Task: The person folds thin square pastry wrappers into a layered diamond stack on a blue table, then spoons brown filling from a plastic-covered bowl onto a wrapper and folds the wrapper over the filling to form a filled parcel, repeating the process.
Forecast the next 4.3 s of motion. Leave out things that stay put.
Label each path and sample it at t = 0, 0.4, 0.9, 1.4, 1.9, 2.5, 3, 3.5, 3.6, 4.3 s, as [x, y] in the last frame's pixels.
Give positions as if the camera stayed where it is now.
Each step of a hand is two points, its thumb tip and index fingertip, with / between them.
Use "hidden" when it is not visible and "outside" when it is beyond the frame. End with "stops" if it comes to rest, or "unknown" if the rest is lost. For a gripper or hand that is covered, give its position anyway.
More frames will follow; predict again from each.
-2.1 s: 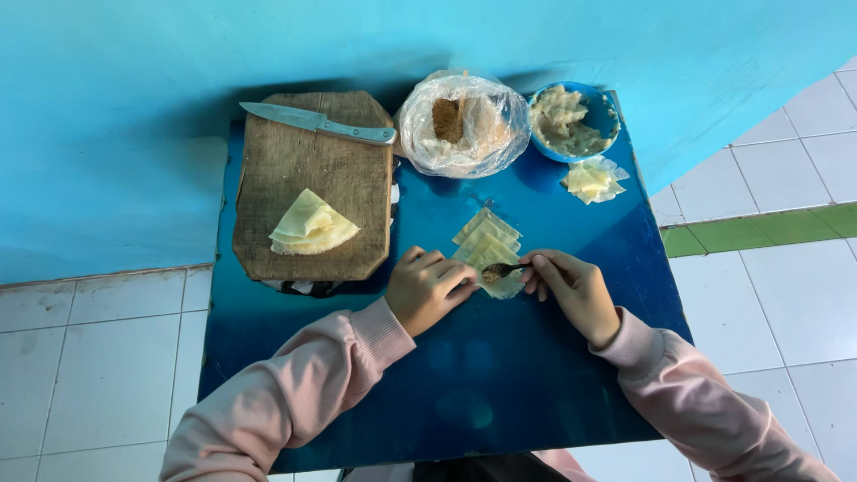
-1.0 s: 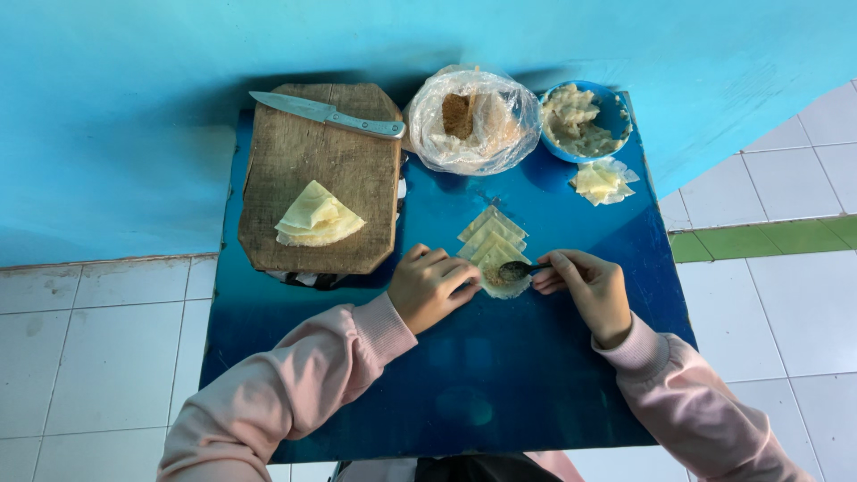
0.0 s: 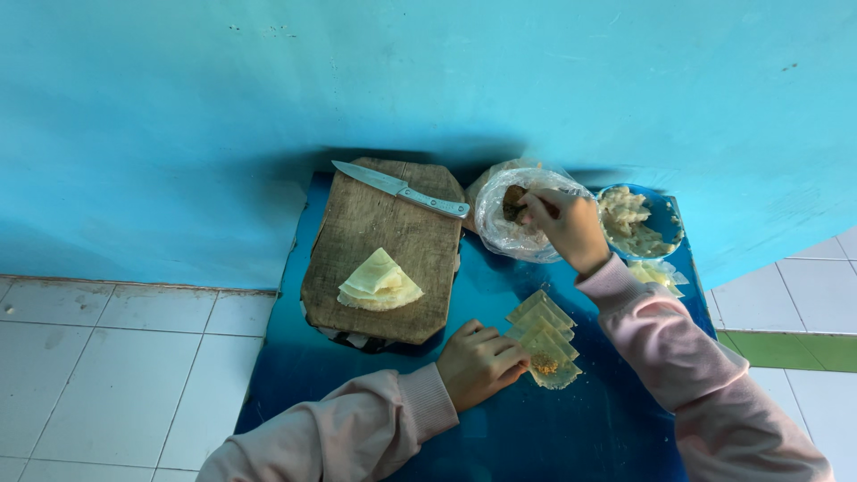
small dark metal spoon: [520, 205] [531, 204] [533, 207] [574, 338] [559, 368] [554, 377] [568, 376] [571, 373] [583, 363] [509, 205]
left hand: [525, 371]/[519, 363] [523, 372]/[518, 364] [522, 379]/[518, 369] [526, 388]/[518, 382] [526, 391]/[520, 389] [524, 389]/[518, 387] [527, 391]/[520, 386] [527, 390]/[521, 385] [527, 389]/[520, 382] [520, 377]/[515, 372]
right hand: [530, 201]/[525, 198] [551, 188]/[537, 194] [556, 193]/[541, 198] [611, 340]/[592, 344] [586, 393]/[573, 379] [577, 425]/[567, 403] [585, 419]/[580, 401] [595, 421]/[587, 401] [605, 405]/[601, 388] [509, 199]/[506, 191]

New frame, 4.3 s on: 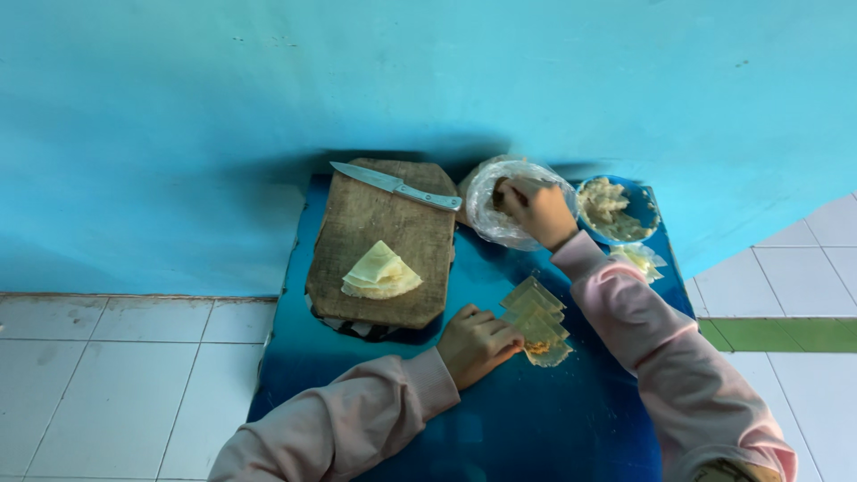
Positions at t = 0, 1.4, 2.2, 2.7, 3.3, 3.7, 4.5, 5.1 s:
small dark metal spoon: [501, 195] [549, 348] [536, 211] [519, 218] stops
left hand: [518, 349]/[513, 345] [522, 364]/[514, 355] [524, 359]/[519, 349] [534, 357]/[534, 348] [536, 361]/[545, 349] [534, 368]/[541, 354] [532, 364]/[542, 348] [523, 367]/[540, 351]
right hand: [501, 187]/[498, 180] [574, 373]/[566, 359] [559, 244]/[554, 227] [562, 294]/[558, 281] [573, 357]/[578, 349] [569, 356]/[576, 348] [558, 362]/[556, 351] [575, 379]/[554, 366]

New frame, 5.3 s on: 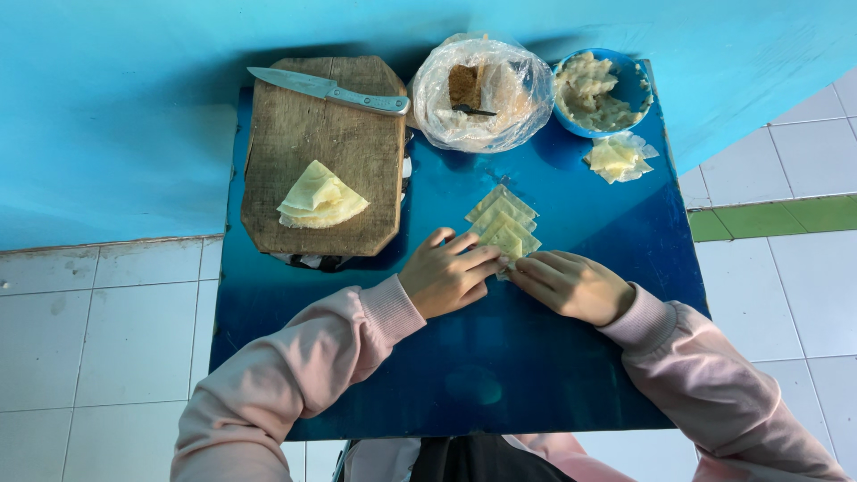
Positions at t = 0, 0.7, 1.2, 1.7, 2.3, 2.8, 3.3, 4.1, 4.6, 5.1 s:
left hand: [488, 281]/[501, 263] [504, 271]/[497, 267] [500, 266]/[499, 259] [496, 274]/[495, 264] [500, 268]/[495, 258] [501, 261]/[488, 257] stops
right hand: [532, 285]/[513, 267] [522, 270]/[516, 250] [523, 277]/[516, 262] [527, 277]/[515, 262] [523, 271]/[517, 258] [516, 256]/[516, 250] [517, 257]/[522, 241] [524, 265]/[519, 253] [519, 246]/[515, 244] [523, 248]/[517, 242]

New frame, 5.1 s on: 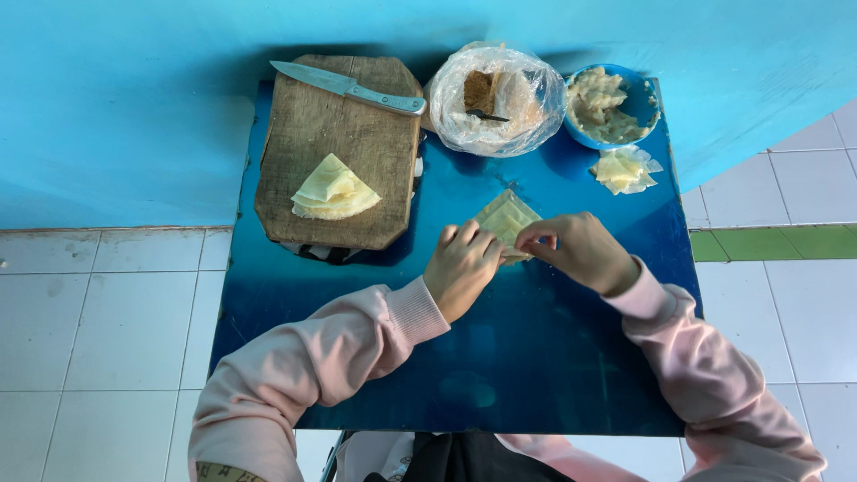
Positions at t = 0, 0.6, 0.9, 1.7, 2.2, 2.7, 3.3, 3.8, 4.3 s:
thin pale yellow pastry wrapper: [512, 249] [511, 247] [511, 250] [511, 250] [514, 245] [516, 243] [514, 233] [513, 228] [512, 221]
left hand: [504, 260]/[495, 252] [504, 257]/[498, 249] [502, 258]/[501, 248] [506, 258]/[500, 249] [504, 254]/[499, 244] [509, 254]/[511, 235] [508, 245]/[503, 232] [507, 237]/[502, 227] [502, 236]/[504, 203]
right hand: [526, 250]/[520, 245] [524, 262]/[519, 248] [524, 261]/[522, 250] [529, 256]/[519, 246] [528, 254]/[519, 236] [527, 250]/[519, 240] [526, 247]/[521, 235] [527, 242]/[517, 227] [521, 237]/[516, 215]

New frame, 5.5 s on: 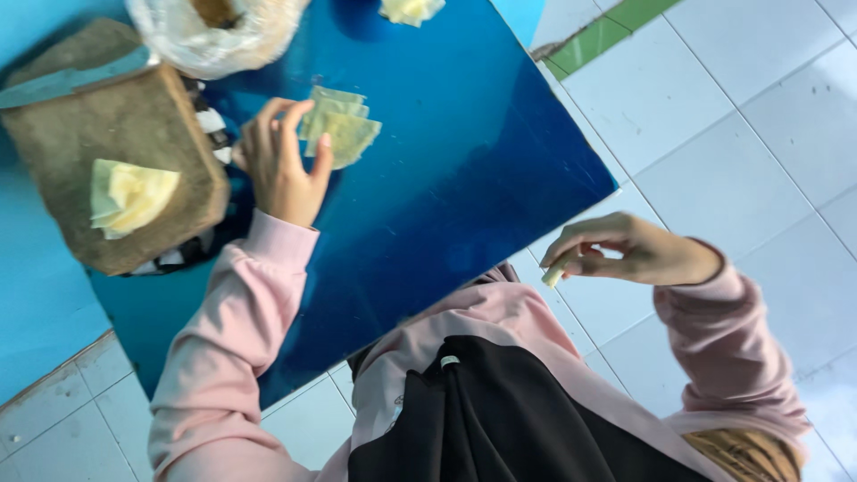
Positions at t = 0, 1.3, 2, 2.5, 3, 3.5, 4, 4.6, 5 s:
small dark metal spoon: [246, 2] [246, 2] [246, 2] outside outside outside outside outside [307, 20]
left hand: [325, 138]/[307, 105] [342, 161]/[339, 142] [316, 153]/[316, 138] [319, 142]/[319, 128] [318, 145]/[323, 133] [318, 146]/[323, 134] [314, 146]/[320, 132] [322, 145]/[314, 134] [322, 145]/[308, 138]
right hand: [567, 272]/[541, 260] [491, 214]/[490, 215] [380, 102]/[358, 95] [227, 5]/outside outside outside outside outside [333, 8]/outside

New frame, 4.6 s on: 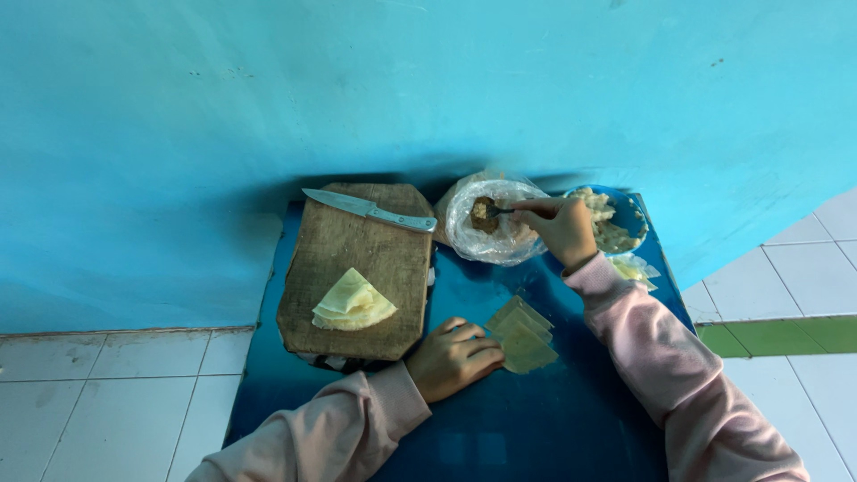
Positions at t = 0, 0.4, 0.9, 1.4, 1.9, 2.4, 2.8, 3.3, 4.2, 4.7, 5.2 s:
small dark metal spoon: [498, 210] [545, 275] [547, 350] [546, 357] [551, 358] [562, 357] [540, 238] [494, 234] stops
left hand: [499, 368]/[499, 357] [503, 373]/[498, 364] [507, 365]/[500, 357] [510, 367]/[501, 360] [509, 371]/[500, 365] [512, 376]/[502, 367] [519, 377]/[513, 362] [519, 369]/[526, 347] [513, 380]/[523, 363] stops
right hand: [519, 215]/[516, 203] [576, 284]/[571, 272] [572, 363]/[564, 348] [579, 382]/[562, 364] [580, 379]/[569, 362] [588, 365]/[581, 349] [568, 250]/[566, 236] [540, 282]/[545, 275] [546, 364]/[547, 350] [550, 368]/[545, 355] [539, 371]/[535, 357]

